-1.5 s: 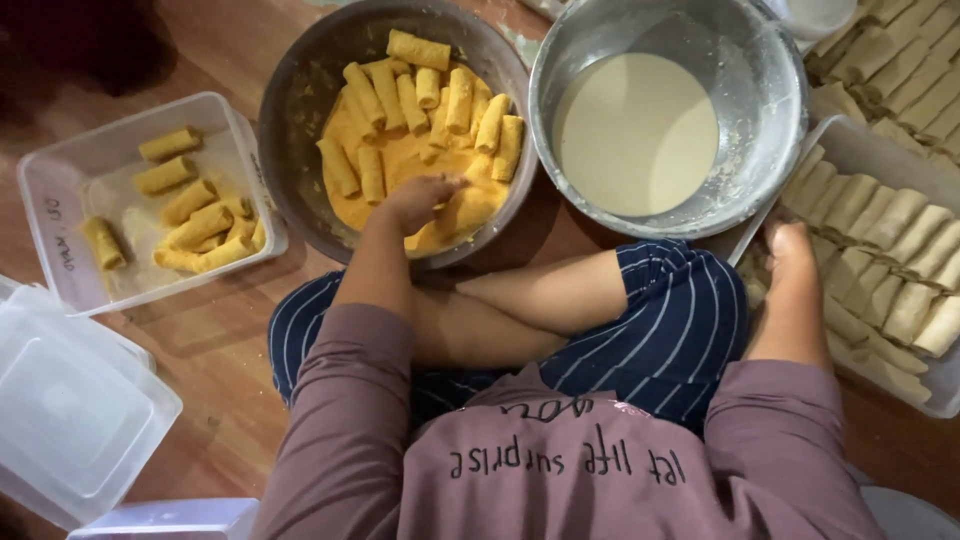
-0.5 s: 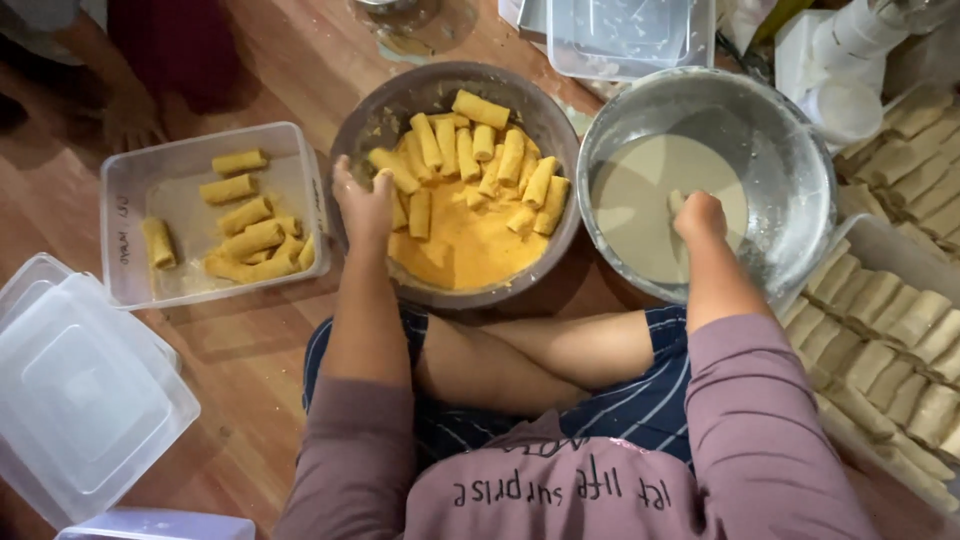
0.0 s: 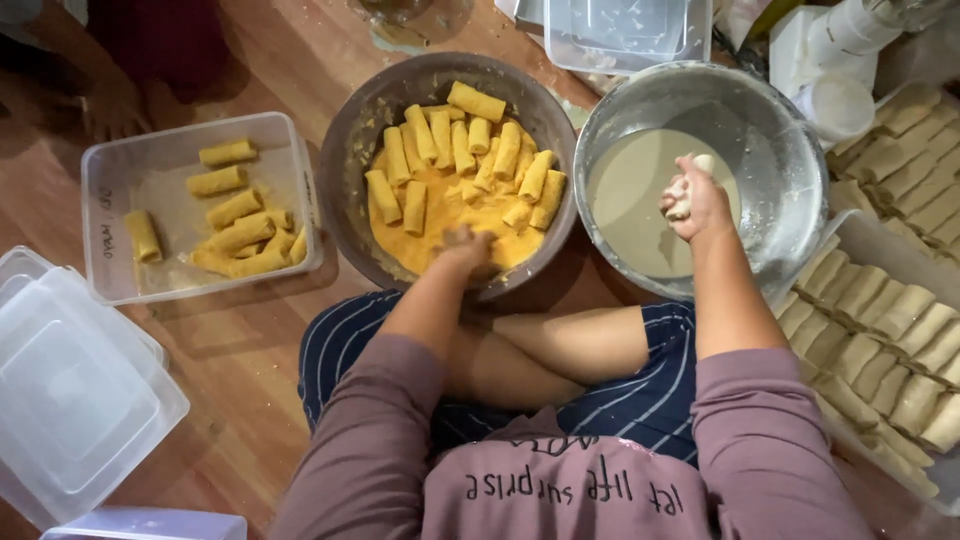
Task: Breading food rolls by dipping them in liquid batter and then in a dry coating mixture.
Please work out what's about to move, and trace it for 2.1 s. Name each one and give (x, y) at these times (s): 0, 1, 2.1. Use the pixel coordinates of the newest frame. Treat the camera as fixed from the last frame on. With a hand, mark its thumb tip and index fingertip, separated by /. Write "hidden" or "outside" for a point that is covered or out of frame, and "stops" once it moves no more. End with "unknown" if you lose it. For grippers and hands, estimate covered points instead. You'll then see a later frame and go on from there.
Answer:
food roll: (689, 185) (494, 223) (469, 238)
left hand: (503, 265)/(490, 239) (494, 221)/(470, 222) (476, 228)/(465, 229)
right hand: (690, 167)/(679, 162) (837, 264)/(852, 261) (817, 293)/(805, 292)

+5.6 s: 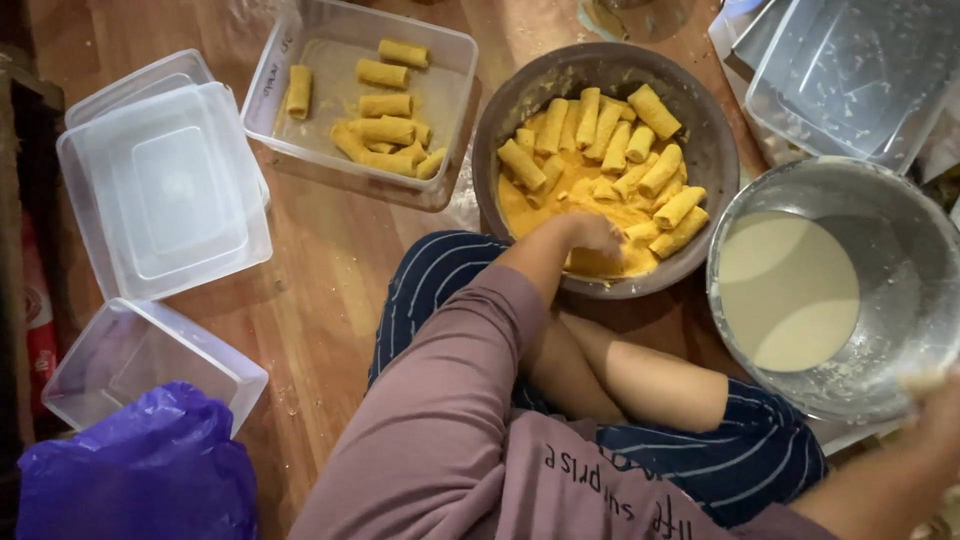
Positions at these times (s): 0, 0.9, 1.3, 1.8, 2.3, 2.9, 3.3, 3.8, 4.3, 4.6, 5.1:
food roll: (607, 246) (530, 129) (545, 142) stops
food roll: (927, 382) (786, 286) (782, 249) (608, 227) (593, 236) (607, 241) (616, 254) (586, 156) stops
food roll: hidden hidden hidden hidden hidden outside (825, 286) (865, 282) (783, 244) (626, 254) (614, 252)
left hand: (615, 262)/(611, 255) (569, 160)/(545, 161) (575, 263)/(570, 257) (608, 262)/(598, 245) (596, 265)/(590, 244) (625, 246)/(612, 247) (616, 270)/(611, 248) (644, 237)/(638, 216) (600, 259)/(591, 252) (598, 273)/(623, 244) (631, 241)/(610, 227)
right hand: (946, 356)/(925, 360) (784, 267)/(786, 274) (763, 272)/(797, 225) (890, 319)/(899, 305) unknown

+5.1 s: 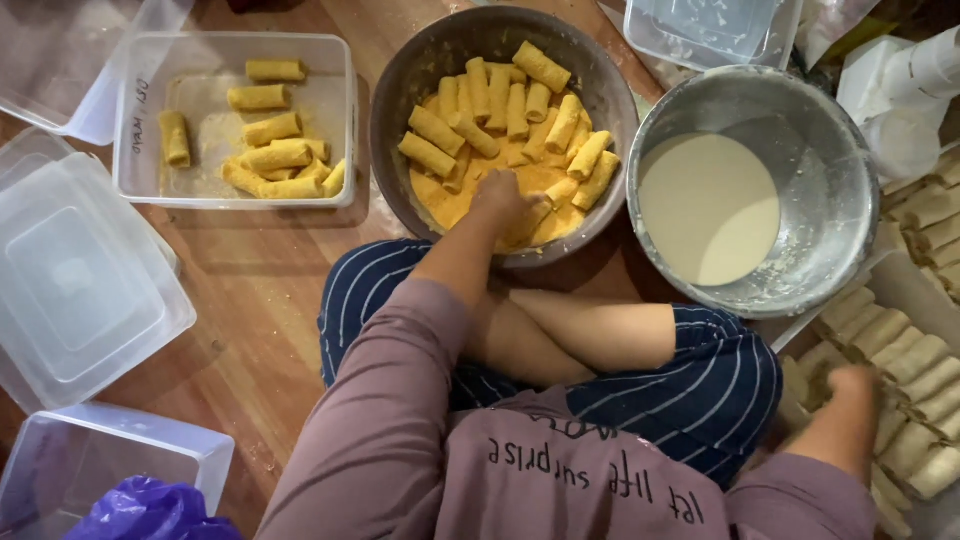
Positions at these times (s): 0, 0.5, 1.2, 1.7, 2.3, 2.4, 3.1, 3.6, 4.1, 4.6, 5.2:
food roll: (526, 219) (525, 226) (538, 179) (486, 62) stops
food roll: hidden hidden (805, 378) (735, 196) (762, 189) (759, 180) (520, 194) (522, 199) (532, 196) (521, 81) (521, 81)
food roll: hidden hidden hidden hidden hidden hidden hidden (903, 294) (744, 218) (799, 216) (556, 203)
left hand: (539, 205)/(517, 195) (532, 183)/(502, 187) (552, 189)/(538, 167) (546, 213)/(538, 203) (541, 216)/(526, 223) (538, 234)/(522, 225) (564, 185)/(538, 182) (548, 159)/(547, 177) (549, 204)/(544, 190) (562, 227)/(556, 202) (559, 216)/(567, 201)
right hand: (832, 370)/(859, 375) (821, 408)/(829, 405) (807, 373)/(822, 372) (769, 188)/(772, 197) (815, 171)/(813, 174) (786, 186)/(806, 172) outside (923, 305)/(911, 297) (759, 226)/(771, 217) (824, 192)/(822, 192) (632, 187)/(628, 182)

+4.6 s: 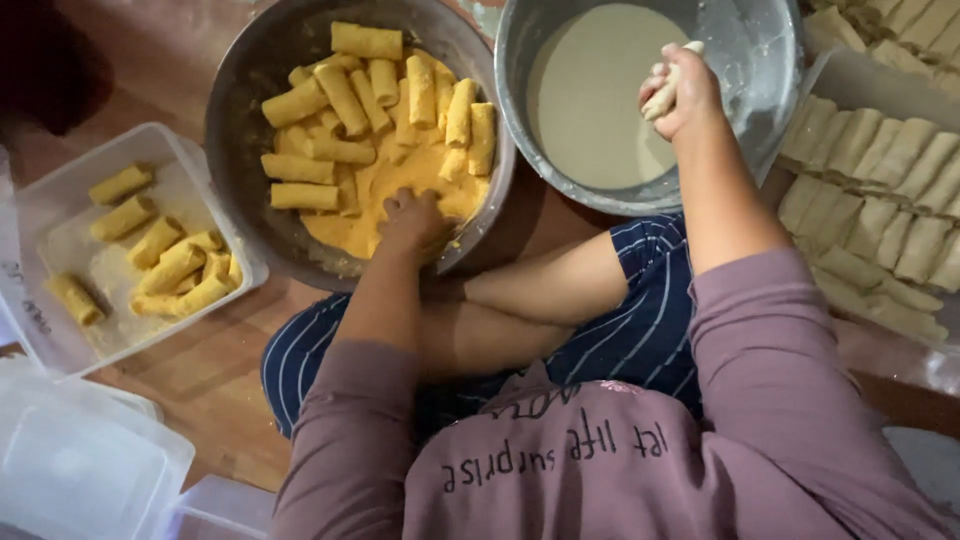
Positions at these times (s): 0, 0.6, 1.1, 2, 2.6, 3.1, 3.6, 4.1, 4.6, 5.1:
food roll: (672, 81) (443, 198) (432, 220) (355, 99) stops
food roll: hidden hidden (932, 139) (665, 32) (629, 70) (633, 74) (446, 203) (432, 209) (434, 199) (421, 171)
food roll: hidden hidden hidden hidden hidden hidden hidden hidden (794, 173) (666, 66)
left hand: (448, 224)/(433, 202) (436, 219)/(442, 196) (404, 189)/(400, 194) (418, 235)/(410, 239) (436, 213)/(418, 198) (391, 173)/(390, 168) (422, 170)/(434, 191) (412, 175)/(403, 195) (431, 186)/(425, 187) (428, 200)/(422, 175)
right hand: (668, 54)/(668, 54) (468, 165)/(462, 163) (920, 137)/(928, 119) (675, 35)/(687, 29) (620, 50)/(620, 46) (623, 42)/(617, 47) (458, 178)/(452, 173) (816, 102)/(819, 95) (795, 171)/(823, 173) (670, 71)/(684, 63)

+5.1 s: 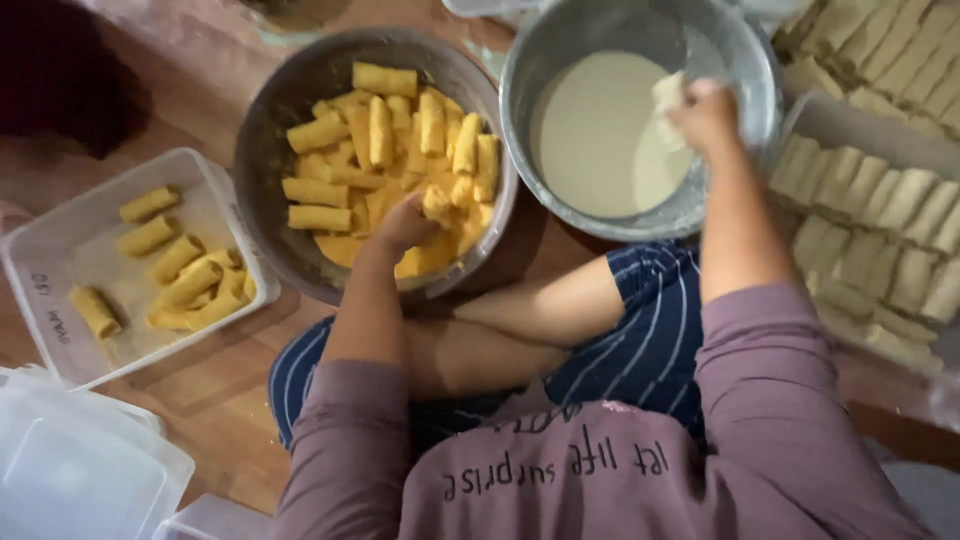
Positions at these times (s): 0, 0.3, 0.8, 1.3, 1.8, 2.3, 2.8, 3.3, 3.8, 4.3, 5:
food roll: (437, 202) (398, 108) stops
food roll: (670, 111) (628, 146) (612, 138) (528, 119) (423, 224) (418, 226) (445, 223) (380, 129) stops
food roll: hidden hidden hidden hidden hidden (861, 161) (807, 70) (607, 138) (584, 106) (443, 214) (424, 228)
left hand: (442, 229)/(436, 206) (432, 209)/(421, 203) (468, 243)/(454, 223) (421, 243)/(415, 233) (437, 224)/(419, 232) (404, 200)/(412, 210) (444, 240)/(439, 226) (388, 175)/(380, 173) (450, 255)/(432, 241) (448, 221)/(438, 213) (392, 192)/(407, 209)
right hand: (675, 116)/(688, 109) (628, 153)/(634, 141) (604, 126)/(608, 121) (521, 148)/(520, 102) (633, 110)/(623, 102) (872, 162)/(872, 159) (811, 76)/(831, 60) (608, 126)/(616, 121) (577, 123)/(590, 74) (482, 170)/(479, 161) (829, 165)/(822, 164)

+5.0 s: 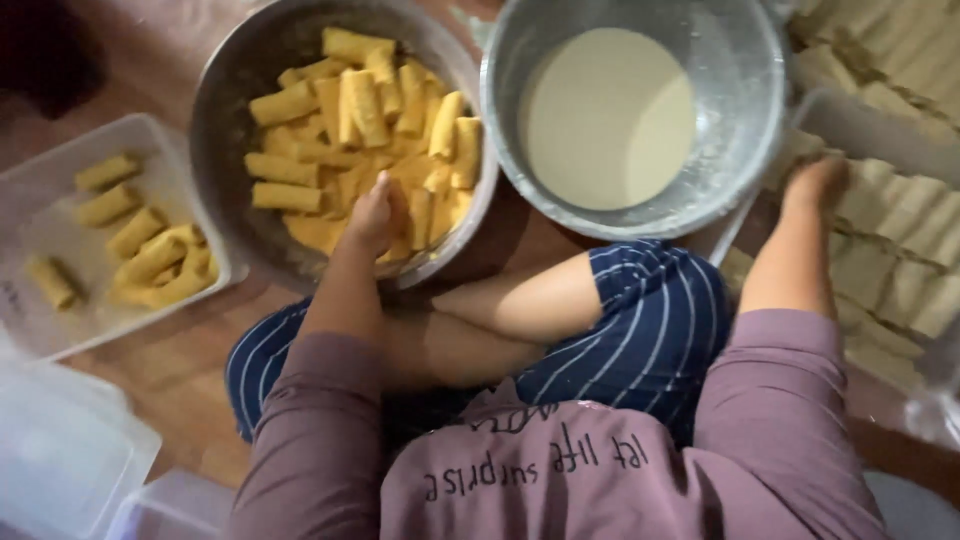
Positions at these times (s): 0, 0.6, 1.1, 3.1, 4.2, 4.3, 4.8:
food roll: (415, 218) (425, 209) (298, 157) (286, 152) stops
food roll: (806, 153) (850, 148) (624, 115) (406, 214) (425, 115) stops
food roll: hidden hidden hidden (939, 188) (638, 101) (644, 96) (600, 97)
left hand: (383, 180)/(399, 198) (420, 231)/(419, 206) (331, 170)/(314, 171) (371, 171)/(387, 183) (419, 198)/(412, 195) (435, 218)/(423, 209) (430, 242)/(419, 237)
right hand: (829, 161)/(822, 160) (842, 146)/(857, 146) (634, 118)/(633, 113) (920, 193)/(953, 192) (631, 82)/(636, 80) (630, 71)/(632, 76) (586, 112)/(596, 81)

